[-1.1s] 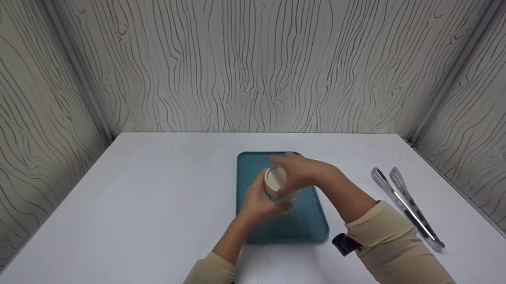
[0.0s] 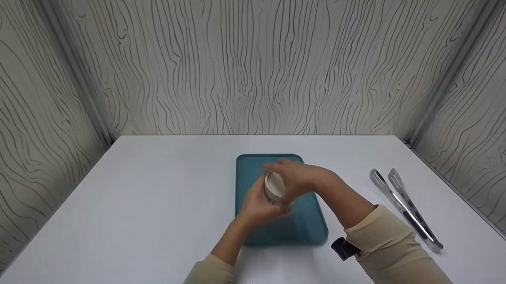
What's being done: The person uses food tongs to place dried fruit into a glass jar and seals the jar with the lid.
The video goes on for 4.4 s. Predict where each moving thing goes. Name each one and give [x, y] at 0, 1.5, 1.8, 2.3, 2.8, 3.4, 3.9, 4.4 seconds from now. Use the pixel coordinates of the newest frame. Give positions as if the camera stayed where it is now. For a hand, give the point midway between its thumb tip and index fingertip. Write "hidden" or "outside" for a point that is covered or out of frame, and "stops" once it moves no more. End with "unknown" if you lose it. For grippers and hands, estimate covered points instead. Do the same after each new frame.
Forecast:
glass jar: [281, 200] [279, 200] [272, 193] [247, 180] [217, 177] [201, 185] [201, 190] [203, 194]
round cream jar lid: [277, 185] [274, 182] [268, 174] [245, 166] [212, 165] [197, 174] [198, 178] [200, 182]
left hand: [290, 194] [288, 195] [281, 187] [254, 180] [222, 176] [207, 184] [207, 190] [208, 193]
right hand: [278, 191] [277, 188] [270, 177] [299, 161] unknown

